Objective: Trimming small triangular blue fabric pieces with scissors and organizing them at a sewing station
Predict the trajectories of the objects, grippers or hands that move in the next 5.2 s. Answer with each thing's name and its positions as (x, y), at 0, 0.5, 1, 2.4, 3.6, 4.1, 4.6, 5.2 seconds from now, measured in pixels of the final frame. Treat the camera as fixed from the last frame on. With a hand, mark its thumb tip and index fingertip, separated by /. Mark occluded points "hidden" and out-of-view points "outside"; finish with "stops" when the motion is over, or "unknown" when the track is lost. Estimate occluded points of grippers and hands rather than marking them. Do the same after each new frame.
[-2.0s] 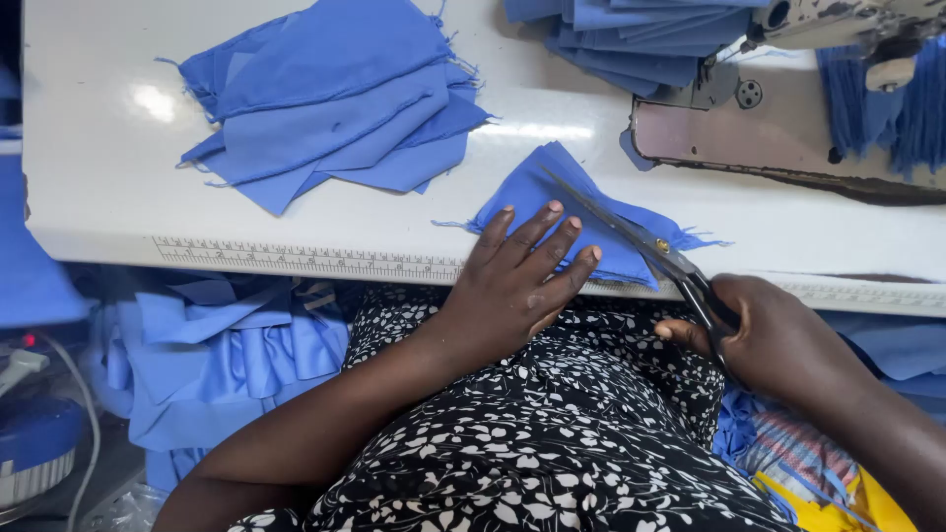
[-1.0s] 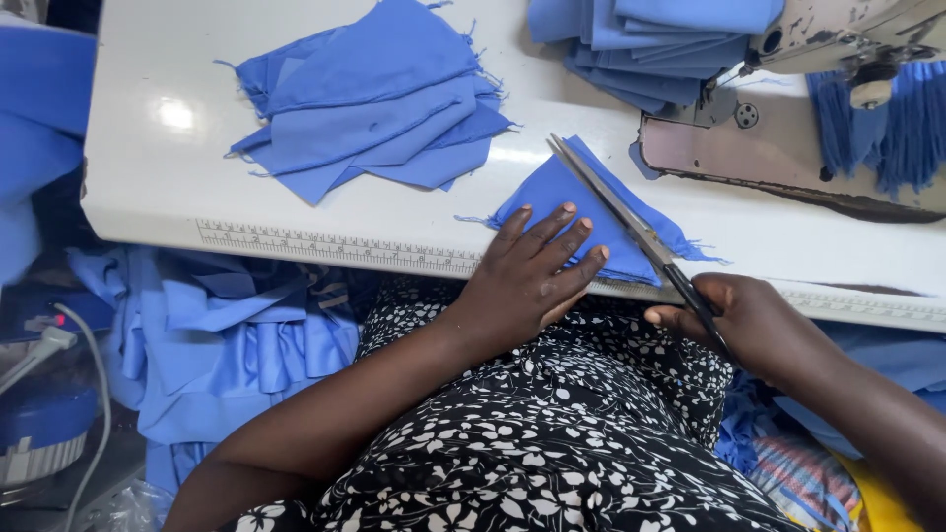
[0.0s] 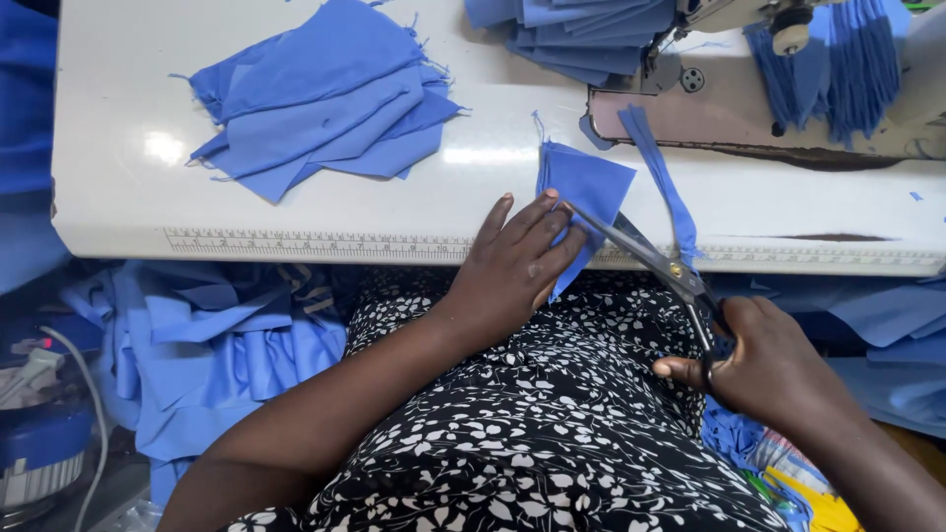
black-handled scissors: (680, 276) (671, 277) (645, 235) (736, 240) (760, 145) stops
stack of blue fabric triangles: (584, 199) (584, 199) (576, 199) (580, 228) (843, 68) (833, 29) hidden hidden
blue fabric triangle: (322, 62) (322, 62) (322, 62) (322, 62) (322, 62) (322, 62) (322, 62) (326, 43)
left hand: (549, 281)/(586, 231) (553, 276)/(582, 229) (554, 274)/(581, 230) (565, 272)/(592, 235) (528, 193)/(520, 145) (523, 190)/(519, 157) (517, 189)/(508, 158) (354, 58)/(347, 68)
right hand: (658, 365)/(719, 342) (660, 335)/(720, 354) (626, 305)/(700, 303) (726, 297)/(731, 323) (873, 52)/(898, 37) (768, 44)/(773, 72) (576, 221)/(583, 177) (567, 228)/(574, 191)

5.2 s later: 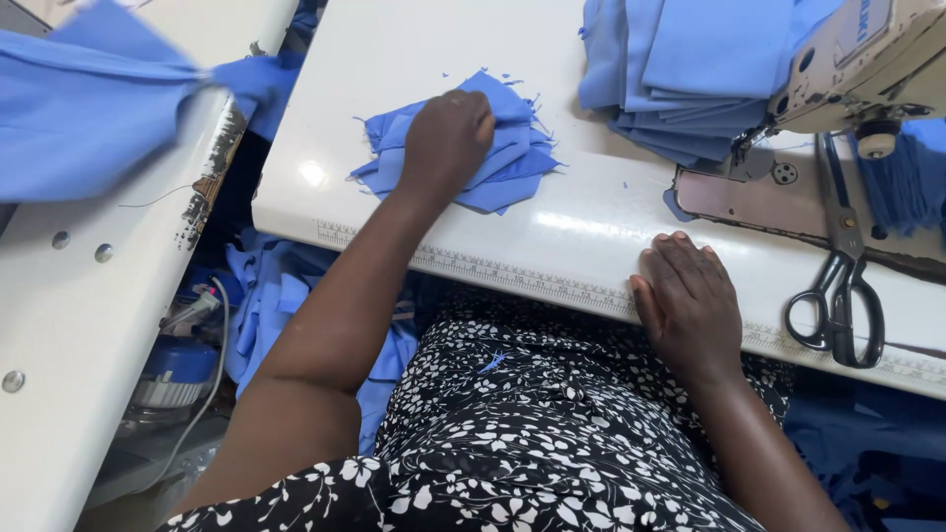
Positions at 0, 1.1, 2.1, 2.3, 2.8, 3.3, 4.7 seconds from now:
blue fabric triangle: (466, 106) (630, 287) (594, 246) (594, 246) (594, 246) hidden hidden
blue fabric triangle: hidden (452, 153) (402, 69) (658, 239) (643, 303) (602, 247) (609, 227)
left hand: (484, 120)/(477, 126) (602, 249)/(591, 260) (399, 97)/(402, 93) (658, 308)/(680, 286) (606, 271)/(618, 291) (573, 220)/(557, 220) (416, 97)/(413, 109)
right hand: (637, 283)/(648, 252) (650, 296)/(652, 275) (707, 292)/(705, 290) (711, 307)/(674, 233) (708, 324)/(694, 283) (660, 283)/(667, 258) (720, 258)/(730, 263)

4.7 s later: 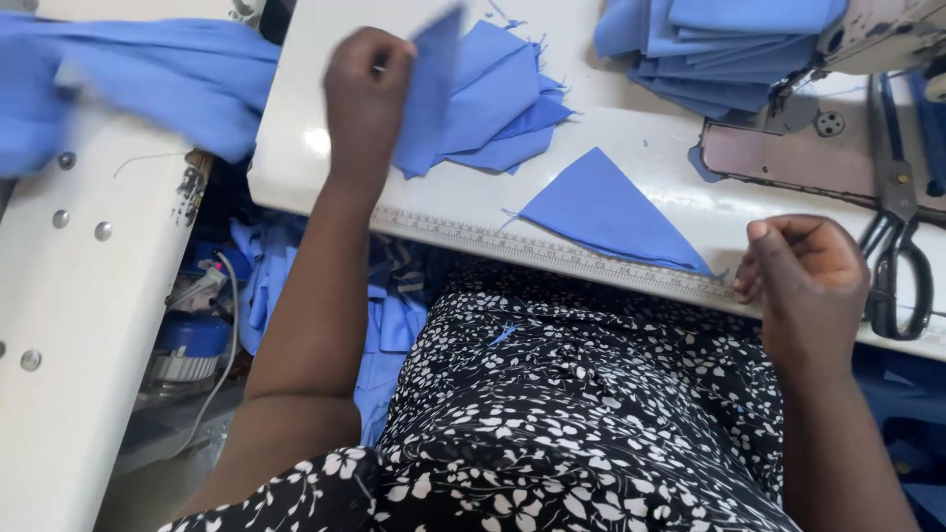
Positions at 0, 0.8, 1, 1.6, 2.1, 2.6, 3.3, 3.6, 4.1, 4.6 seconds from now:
blue fabric triangle: (429, 89) (746, 291) (699, 263) (644, 258) (691, 218) (733, 235) (652, 222) (666, 223) (661, 211) (678, 222)
left hand: (404, 46)/(401, 62) (648, 271)/(653, 283) (636, 230)/(630, 237) (623, 257)/(623, 244) (603, 172)/(605, 167) (661, 181)/(665, 167) (581, 183)/(580, 177) (591, 190)/(586, 184) (582, 180)/(577, 173) (663, 229)/(671, 186)
right hand: (754, 228)/(765, 233) (740, 296)/(710, 258) (713, 300)/(691, 275) (636, 332)/(630, 300) (707, 296)/(686, 282) (733, 265)/(717, 259) (712, 262)/(716, 272) (714, 267)/(722, 279) (709, 251)/(722, 264) (714, 260)/(734, 269)

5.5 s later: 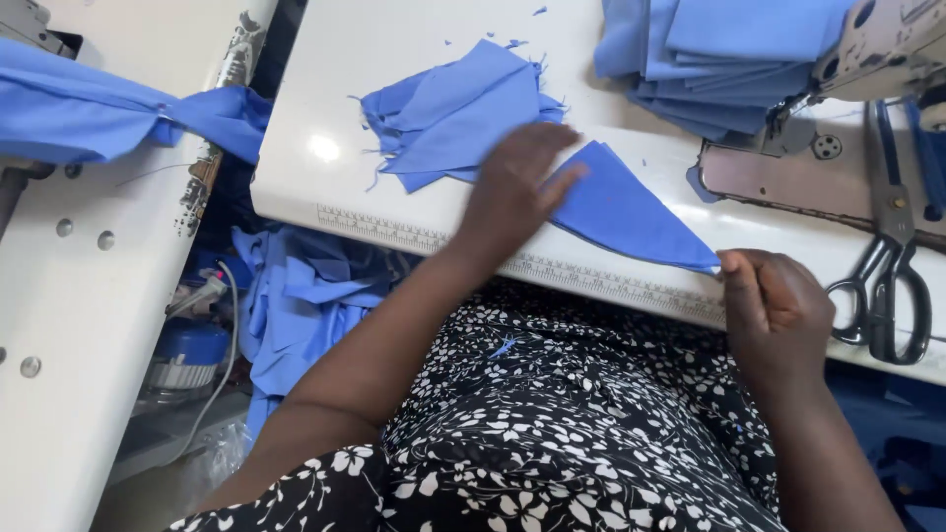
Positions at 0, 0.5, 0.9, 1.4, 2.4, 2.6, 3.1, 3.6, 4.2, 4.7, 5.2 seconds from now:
blue fabric triangle: (473, 126) (491, 109) (440, 64) (690, 290) (630, 212) (634, 198) (631, 210) (636, 203) stops
blue fabric triangle: hidden hidden (498, 73) (498, 73) (498, 73) (498, 73) (498, 73) (506, 68) (552, 123) (692, 321) (655, 279)
left hand: (582, 172)/(578, 139) (473, 85)/(470, 88) (401, 59)/(409, 68) (666, 262)/(660, 257) (584, 176)/(583, 149) (588, 149)/(588, 118) (612, 187)/(606, 154) (524, 72)/(523, 74) (498, 105)/(502, 107) (631, 292)/(640, 265) (614, 224)/(613, 221)
right hand: (728, 260)/(721, 274) (712, 263)/(716, 277) (708, 262)/(713, 278) (703, 283)/(680, 292) (692, 247)/(714, 212) (708, 234)/(738, 206) (683, 246)/(698, 221) (770, 225)/(764, 235) (782, 252)/(770, 254) (682, 306)/(672, 292) (701, 315)/(684, 308)

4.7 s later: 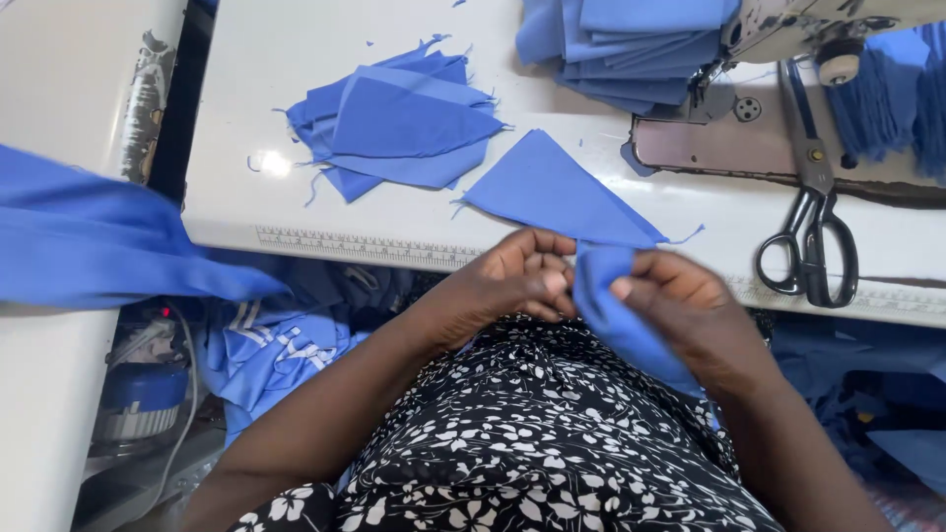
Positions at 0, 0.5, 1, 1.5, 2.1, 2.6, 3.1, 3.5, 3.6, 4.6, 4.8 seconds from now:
blue fabric triangle: (621, 310) (583, 271) (554, 205) (563, 211) (539, 208) (539, 208) (539, 208) (539, 208) (539, 208) hidden hidden
blue fabric triangle: (406, 121) (406, 121) (406, 121) (406, 121) (406, 121) (372, 126) (384, 132) (341, 113) (381, 131) (547, 204) (551, 202)
left hand: (559, 287)/(575, 253) (538, 218)/(539, 213) (507, 174)/(499, 175) (538, 189)/(536, 168) (373, 101)/(378, 96) (333, 120)/(326, 113) (342, 112)/(338, 113) (339, 75)/(337, 72) (426, 127)/(424, 133) (503, 162)/(491, 164) (484, 165)/(492, 137)
right hand: (618, 291)/(609, 277) (640, 297)/(624, 291) (623, 238)/(631, 216) (610, 245)/(618, 218) (698, 204)/(692, 203) (687, 205)/(679, 199) (677, 207)/(673, 203) (699, 206)/(696, 202) (684, 234)/(690, 216) (623, 240)/(632, 240) (616, 239)/(642, 232)

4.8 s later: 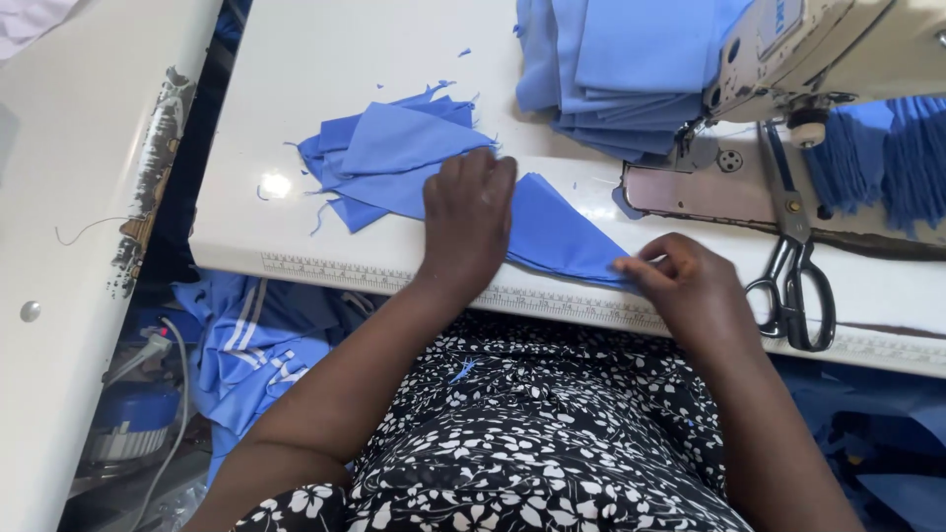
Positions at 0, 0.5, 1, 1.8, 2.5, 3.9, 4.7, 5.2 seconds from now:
black-handled scissors: (794, 228) (794, 228) (794, 228) (794, 228) (794, 228) (794, 228) (803, 240) (835, 300)
blue fabric triangle: (411, 140) (411, 140) (419, 146) (431, 113) (560, 231) (568, 239) (576, 248) (576, 248)
left hand: (497, 198)/(506, 174) (560, 276)/(558, 215) (372, 140)/(379, 134) (412, 136)/(427, 98) (528, 208)/(517, 204) (604, 278)/(578, 199) (600, 308)/(582, 206) (609, 294)/(585, 199)
right hand: (616, 269)/(638, 265) (565, 313)/(578, 246) (650, 255)/(646, 255) (683, 235)/(680, 249) (635, 279)/(628, 257) (646, 268)/(672, 250) (779, 315)/(809, 284) (842, 378)/(867, 377)

